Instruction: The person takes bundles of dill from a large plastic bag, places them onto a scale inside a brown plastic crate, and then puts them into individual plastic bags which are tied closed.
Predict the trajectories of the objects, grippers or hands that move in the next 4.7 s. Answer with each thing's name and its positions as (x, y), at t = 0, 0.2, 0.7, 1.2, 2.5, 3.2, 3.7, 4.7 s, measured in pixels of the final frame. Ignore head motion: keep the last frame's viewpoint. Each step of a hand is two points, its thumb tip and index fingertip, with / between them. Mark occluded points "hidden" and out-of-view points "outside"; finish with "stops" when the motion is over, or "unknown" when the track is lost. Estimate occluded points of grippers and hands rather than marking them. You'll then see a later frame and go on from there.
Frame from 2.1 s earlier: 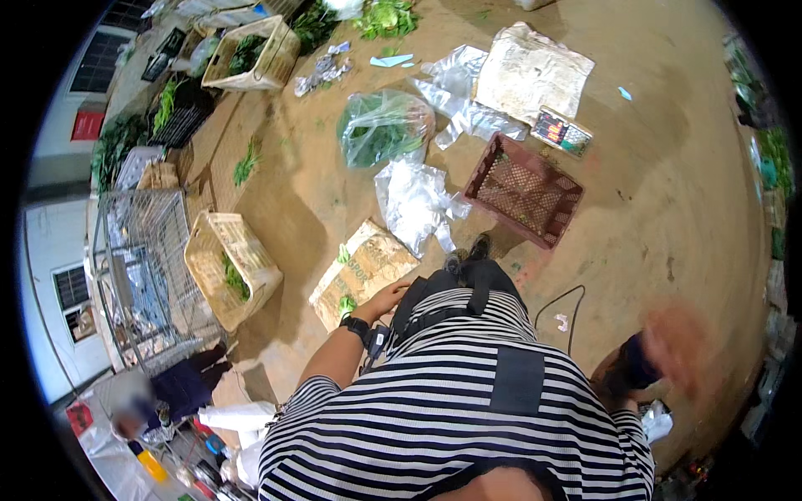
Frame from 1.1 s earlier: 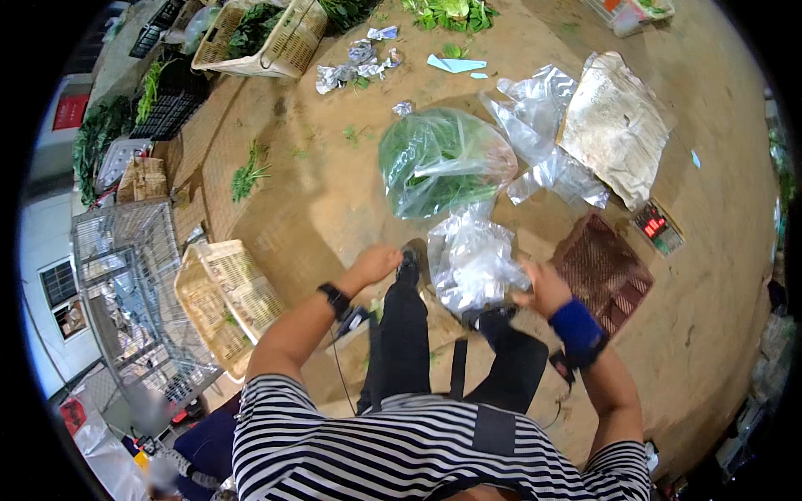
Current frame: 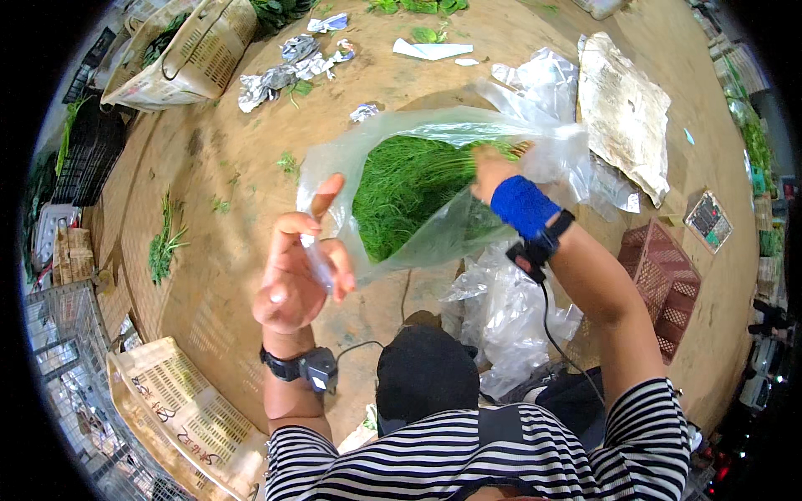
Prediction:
large clear plastic bag of dill: (432, 190) (422, 193) (408, 183) (406, 189) (418, 186) (410, 198) (424, 253) (492, 194)
large bundle of dill: (420, 182) (432, 190) (441, 194) (436, 172) (433, 188) (434, 182) (461, 159) (684, 86)
left hand: (282, 295)/(316, 227) (290, 315)/(331, 240) (276, 311)/(315, 243) (284, 309)/(316, 246) (284, 294)/(306, 246) (282, 301)/(305, 253) (301, 240)/(297, 211) (625, 161)/(542, 34)
right hand: (477, 186)/(480, 152) (494, 181)/(487, 143) (486, 152)/(489, 140) (496, 150)/(487, 120) (476, 177)/(480, 138) (480, 181)/(476, 134) (597, 189)/(586, 107) (703, 139)/(655, 91)

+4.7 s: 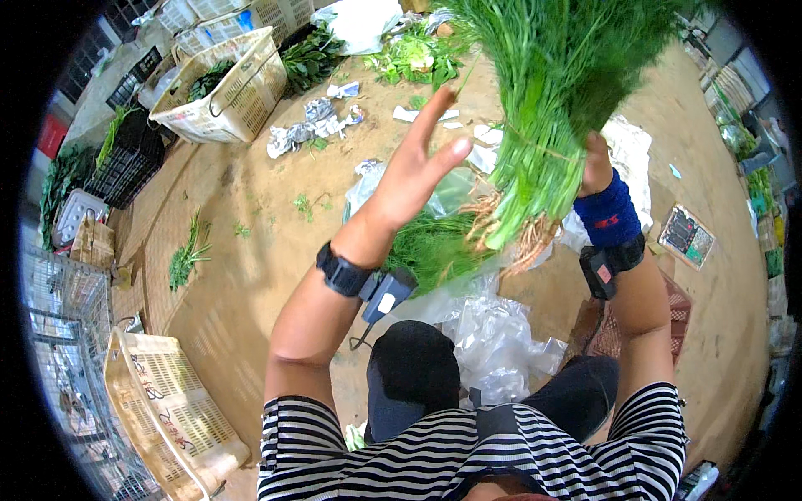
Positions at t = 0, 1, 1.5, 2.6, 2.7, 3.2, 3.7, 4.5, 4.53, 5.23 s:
large bundle of dill: (558, 94) (399, 225) (407, 234) (410, 230) (410, 227) (670, 194) (670, 310) (642, 330) stops
left hand: (472, 146)/(444, 92) (382, 229)/(417, 229) (402, 235)/(426, 237) (405, 247)/(420, 250) (404, 246)/(415, 246) (642, 263)/(649, 239) (652, 324)/(658, 317) (638, 256)/(633, 254) (636, 255)/(631, 253) (503, 225)/(491, 209)
right hand: (581, 126)/(541, 107) (446, 233)/(443, 225) (442, 243)/(442, 235) (423, 235)/(423, 236) (418, 252)/(426, 226) (658, 274)/(664, 238) (647, 335)/(642, 326) (652, 383)/(652, 373) (655, 384)/(656, 374) (677, 361)/(670, 363)

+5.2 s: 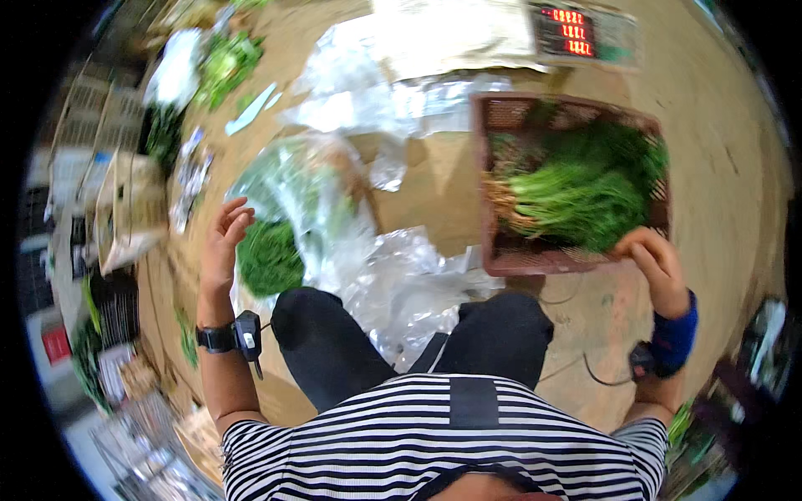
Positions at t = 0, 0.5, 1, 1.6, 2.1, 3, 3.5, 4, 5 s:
large clear plastic bag of dill: (301, 219) (297, 218) (305, 209) (258, 228) (272, 226) (279, 219) (286, 223) stops
small bundle of dill: hidden hidden (186, 246) (207, 234) (209, 237) (107, 230) (569, 196) (557, 205) (557, 205)
smaller clear plastic bag: (407, 288) (407, 288) (407, 288) (407, 288) (407, 288) (407, 288) (407, 288) (423, 281) (440, 281)
left hand: (250, 217)/(248, 202) (259, 287)/(233, 257) (166, 295)/(173, 266) (169, 298)/(175, 277) (180, 297)/(179, 281) (181, 300)/(176, 286) (149, 283)/(136, 271) (382, 303)/(391, 282) (386, 300)/(399, 263)
right hand: (633, 248)/(623, 252) (273, 250)/(280, 237) (355, 109)/(361, 103) (309, 182)/(305, 173) (311, 194)/(309, 180) (252, 150)/(258, 121) (567, 186)/(576, 203) (404, 295)/(423, 275) (495, 322)/(530, 336)

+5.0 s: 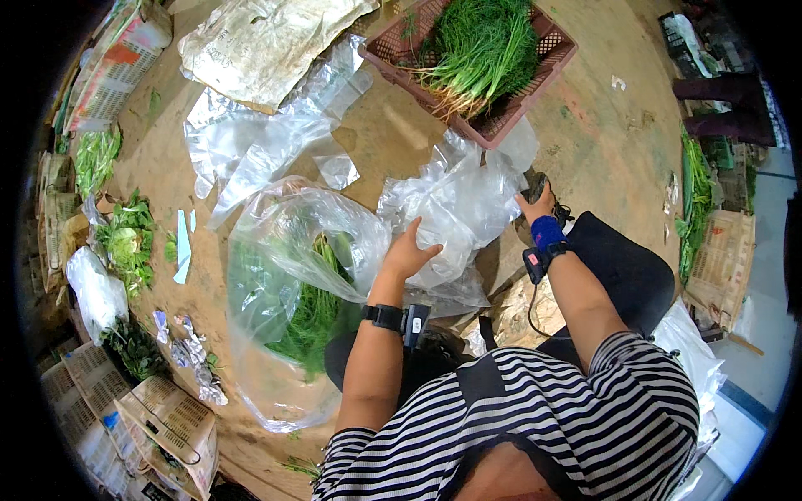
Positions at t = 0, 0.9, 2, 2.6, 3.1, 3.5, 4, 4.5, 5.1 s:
smaller clear plastic bag: (454, 207) (436, 211) (455, 207) (435, 231) (329, 176) (378, 210) (377, 211) (379, 192) (387, 210)
crumpled white paper: (449, 240) hidden (391, 289) (152, 417) (176, 411) stops
left hand: (440, 250)/(418, 219) (422, 232)/(418, 204) (344, 266)/(366, 268) (358, 253)/(254, 250) (330, 208)/(343, 196) (355, 217)/(361, 219) (354, 226)/(360, 228) (335, 203)/(305, 209) (364, 211)/(373, 214)
right hand: (518, 193)/(548, 178) (411, 288)/(414, 281) (525, 189)/(522, 188) (472, 214)/(454, 210) (384, 192)/(387, 171) (395, 183)/(395, 194) (392, 205)/(400, 214) (386, 192)/(394, 196) (368, 188)/(373, 191)

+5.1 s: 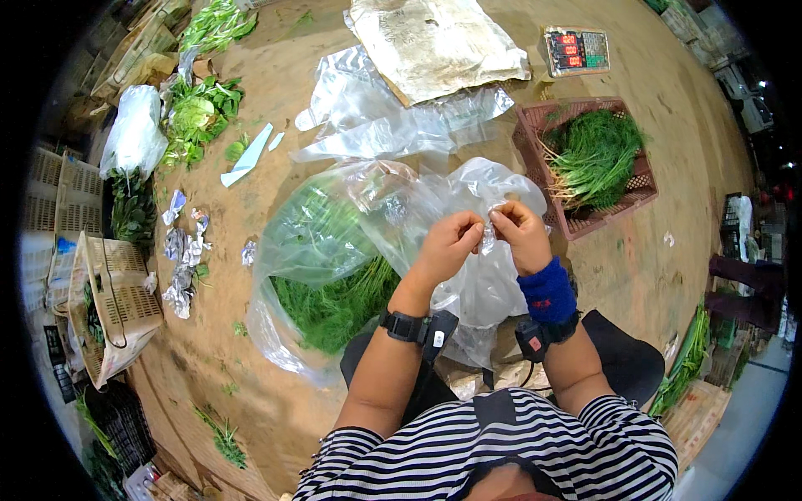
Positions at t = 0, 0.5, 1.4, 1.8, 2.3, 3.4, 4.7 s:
smaller clear plastic bag: (489, 238) (484, 235) (477, 221) (499, 225) (546, 190) (451, 198) (489, 195)
left hand: (482, 227)/(483, 234) (443, 206)/(451, 210) (359, 197)/(374, 188) (396, 198)/(395, 209) (415, 200)/(412, 191) (349, 257)/(370, 251) (448, 212)/(458, 214)
right hand: (495, 212)/(493, 217) (525, 213)/(520, 214) (573, 209)/(570, 200) (602, 204)/(621, 173) (661, 160)/(654, 140) (550, 208)/(530, 167) (573, 156)/(557, 144)

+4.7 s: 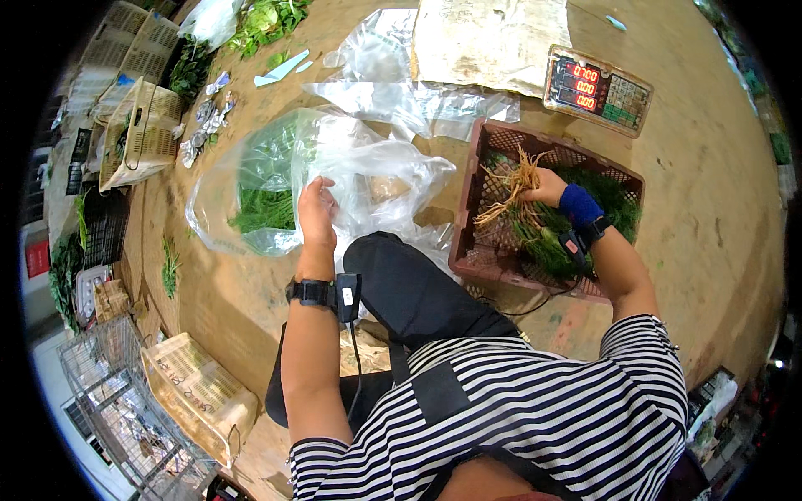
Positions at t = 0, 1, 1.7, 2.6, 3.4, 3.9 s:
large bundle of dill: (558, 213) (555, 218) (538, 197) (516, 197) (492, 199) (484, 191)
small bundle of dill: (558, 219) (557, 223) (541, 204) (519, 206) (494, 205) (487, 199)
smaller clear plastic bag: (370, 182) (398, 167) (485, 151) (531, 169) (513, 161) (504, 160)
left hand: (318, 178)/(329, 184) (353, 131)/(391, 136) (475, 297)/(493, 282) (486, 259)/(473, 247) (453, 236)/(448, 237) (448, 308)/(448, 304)
right hand: (520, 198)/(516, 177) (553, 192)/(537, 178) (526, 70)/(513, 61) (599, 121)/(580, 112) (521, 188)/(511, 193) (535, 192)/(521, 188)

